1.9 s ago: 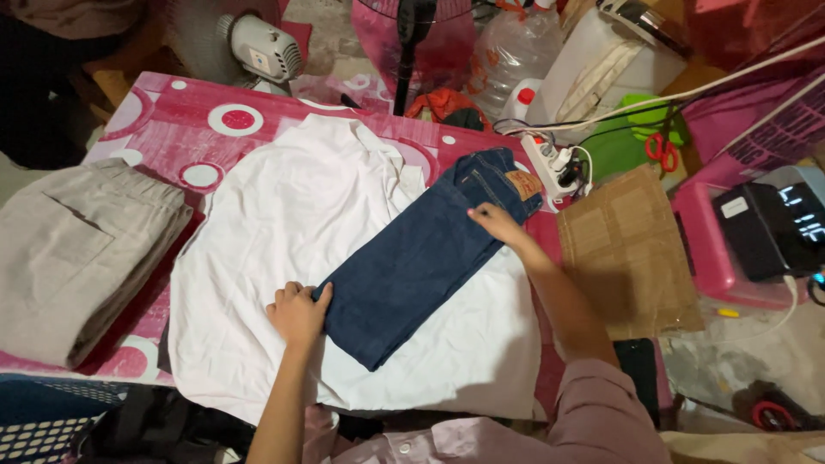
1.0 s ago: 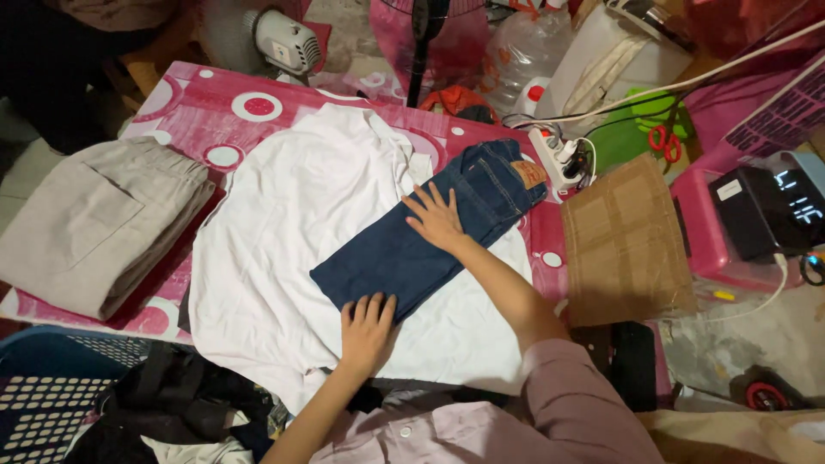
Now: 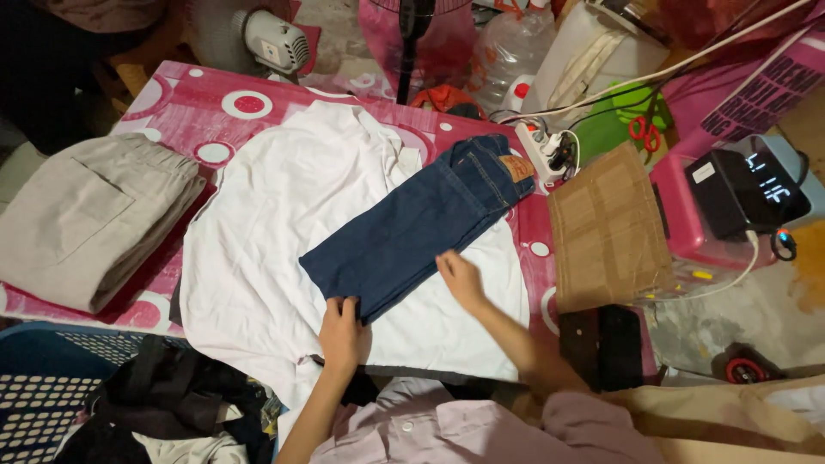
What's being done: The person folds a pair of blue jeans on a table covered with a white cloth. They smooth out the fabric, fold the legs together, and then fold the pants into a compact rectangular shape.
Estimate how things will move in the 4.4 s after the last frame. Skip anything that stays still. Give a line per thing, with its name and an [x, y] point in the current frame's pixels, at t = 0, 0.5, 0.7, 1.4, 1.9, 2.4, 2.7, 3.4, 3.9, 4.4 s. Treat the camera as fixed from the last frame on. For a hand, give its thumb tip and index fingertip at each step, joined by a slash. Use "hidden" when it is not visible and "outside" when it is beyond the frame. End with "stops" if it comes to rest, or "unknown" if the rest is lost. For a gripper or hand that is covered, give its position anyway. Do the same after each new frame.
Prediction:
right hand: [434, 258]/[441, 263] [425, 271]/[421, 266] [446, 255]/[446, 248] [472, 219]/[467, 222] [465, 201]/[458, 194] [481, 182]/[496, 168] [504, 177]/[509, 170] [475, 144]/[492, 151] [475, 133]/[488, 126] [449, 186]/[457, 177]

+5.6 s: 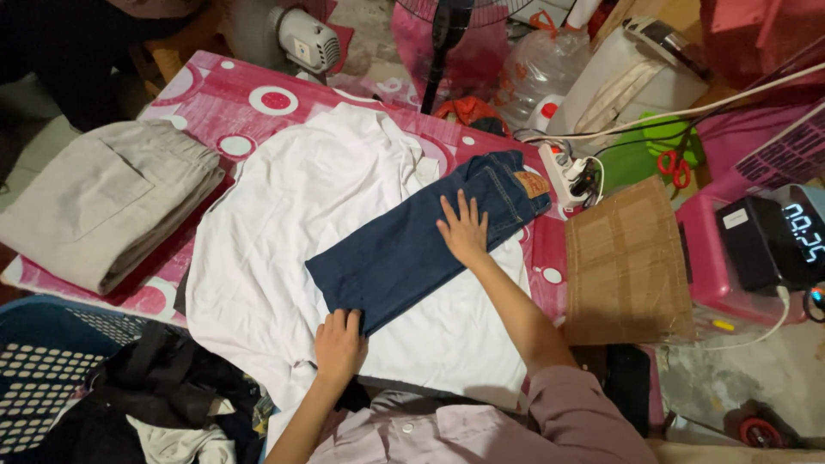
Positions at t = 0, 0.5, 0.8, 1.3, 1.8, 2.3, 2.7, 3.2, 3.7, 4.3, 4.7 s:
blue jeans: [425, 241] [429, 242] [436, 231] [499, 198] [500, 187] [498, 191] [498, 189] [502, 162] [331, 281] [344, 277] [344, 275]
left hand: [362, 335]/[357, 311] [331, 266]/[307, 253] [348, 244]/[338, 241] [514, 134]/[505, 133] [462, 179]/[436, 161] [462, 186]/[443, 173] [467, 189]/[454, 176] [444, 146]/[432, 131] [279, 235]/[263, 223] [289, 231]/[289, 227] [302, 228]/[289, 225]
right hand: [438, 220]/[445, 192] [420, 218]/[424, 192] [440, 201]/[427, 187] [459, 195]/[458, 178] [507, 162]/[492, 153] [546, 218]/[539, 214] [536, 184]/[533, 180] [547, 183]/[539, 172] [404, 332]/[395, 341] [404, 242]/[408, 240] [406, 241]/[399, 239]

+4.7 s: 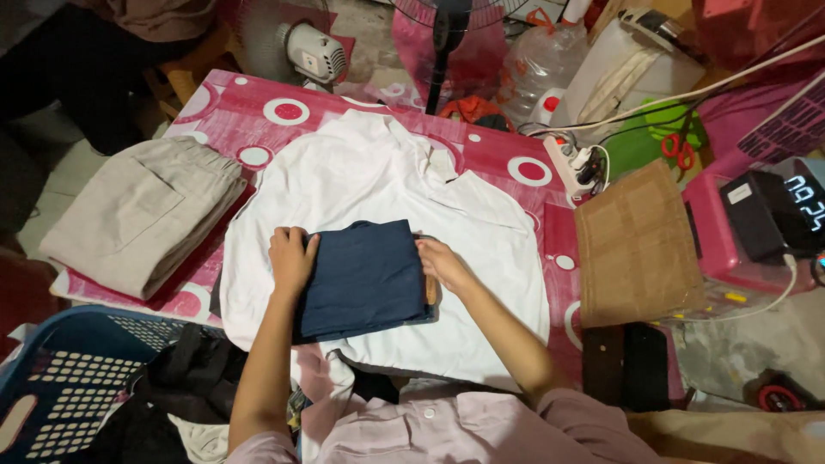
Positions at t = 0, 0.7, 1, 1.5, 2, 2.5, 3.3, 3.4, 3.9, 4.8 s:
left hand: [318, 236]/[304, 235] [319, 233]/[306, 240] [341, 224]/[335, 216] [392, 251]/[389, 235] [392, 241]/[391, 230] [383, 242]/[390, 234] [359, 236]/[338, 227] [337, 234]/[317, 230] [321, 222]/[310, 233] [316, 221]/[305, 231]
right hand: [421, 242]/[414, 242] [422, 257]/[427, 260] [416, 245]/[423, 223] [405, 238]/[408, 231] [401, 224]/[398, 227] [392, 238]/[386, 244] [409, 224]/[396, 233] [406, 231]/[396, 235] [406, 210]/[412, 211] [419, 240]/[411, 248]

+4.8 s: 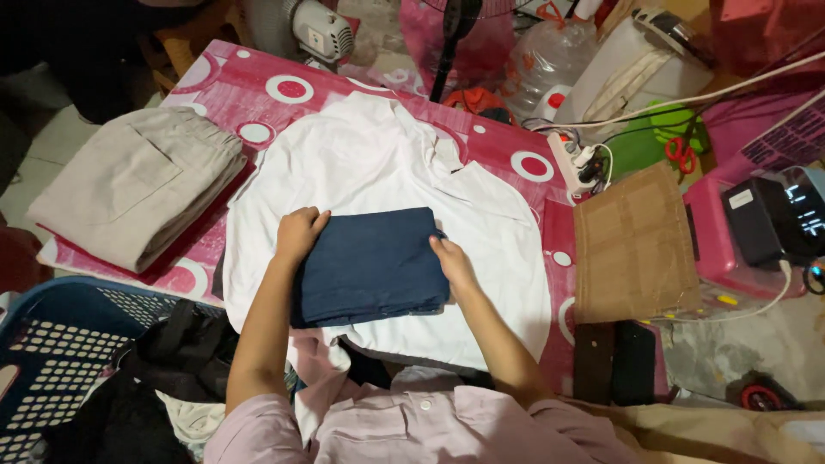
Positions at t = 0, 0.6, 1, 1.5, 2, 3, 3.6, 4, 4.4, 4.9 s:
left hand: [329, 213]/[317, 223] [330, 217]/[316, 227] [327, 215]/[316, 226] [343, 229]/[328, 210] [378, 257]/[372, 223] [312, 328]/[318, 290] [336, 325]/[338, 293] [340, 320]/[346, 289] [330, 318]/[344, 294] [320, 259]/[312, 240]
right hand: [432, 237]/[423, 244] [437, 217]/[426, 216] [426, 217]/[427, 223] [426, 223]/[431, 219] [400, 241]/[408, 215] [420, 268]/[446, 249] [427, 272]/[439, 271] [426, 265]/[436, 275] [426, 271]/[424, 273] [431, 248]/[443, 237]

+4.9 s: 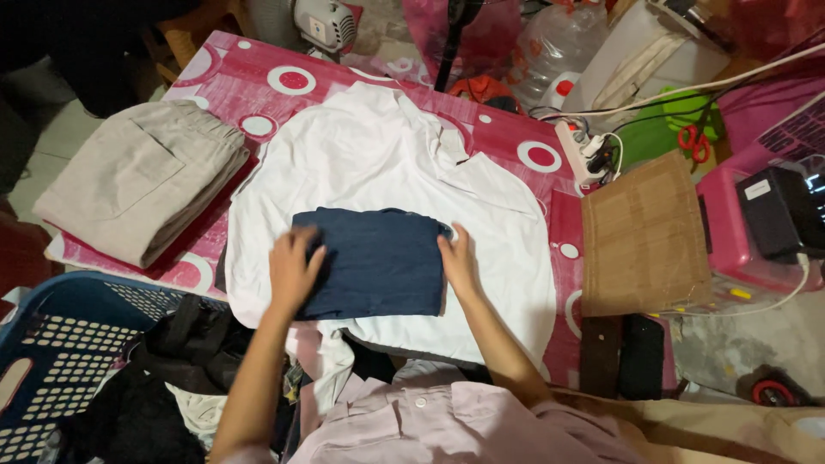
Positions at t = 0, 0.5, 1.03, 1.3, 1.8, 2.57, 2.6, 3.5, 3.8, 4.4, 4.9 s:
left hand: [327, 251]/[319, 232] [336, 216]/[331, 213] [342, 249]/[334, 224] [324, 332]/[313, 277] [307, 302]/[304, 288] [327, 317]/[311, 280] [328, 318]/[316, 279] [323, 307]/[336, 281] [327, 298]/[335, 284] [352, 327]/[350, 290] [437, 318]/[428, 269]
right hand: [438, 239]/[451, 228] [422, 215]/[429, 217] [422, 218]/[430, 219] [424, 217]/[430, 218] [424, 215]/[432, 217] [401, 234]/[415, 210] [390, 247]/[401, 217] [366, 304]/[348, 270] [367, 308]/[347, 270] [382, 288]/[376, 265] [432, 256]/[454, 241]

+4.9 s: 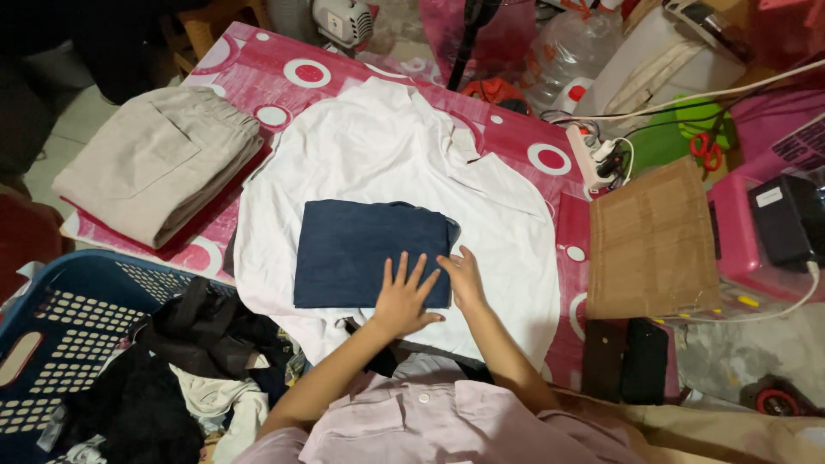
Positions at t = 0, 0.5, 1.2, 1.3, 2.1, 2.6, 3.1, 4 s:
blue jeans: [374, 254] [368, 252] [392, 228] [402, 246] [396, 258] [429, 207] [402, 240] [398, 238]
left hand: [442, 319]/[435, 269] [439, 297]/[431, 252] [335, 189]/[342, 184] [345, 205]/[355, 203] [354, 210]/[336, 199] [398, 156]/[383, 114] [320, 233]/[315, 219] [353, 248]/[332, 265]
right hand: [439, 258]/[461, 243] [459, 234]/[438, 240] [441, 180]/[447, 151] [432, 181]/[438, 162] [392, 218]/[404, 184] [481, 200]/[477, 173] [391, 296]/[368, 271] [451, 211]/[459, 200]

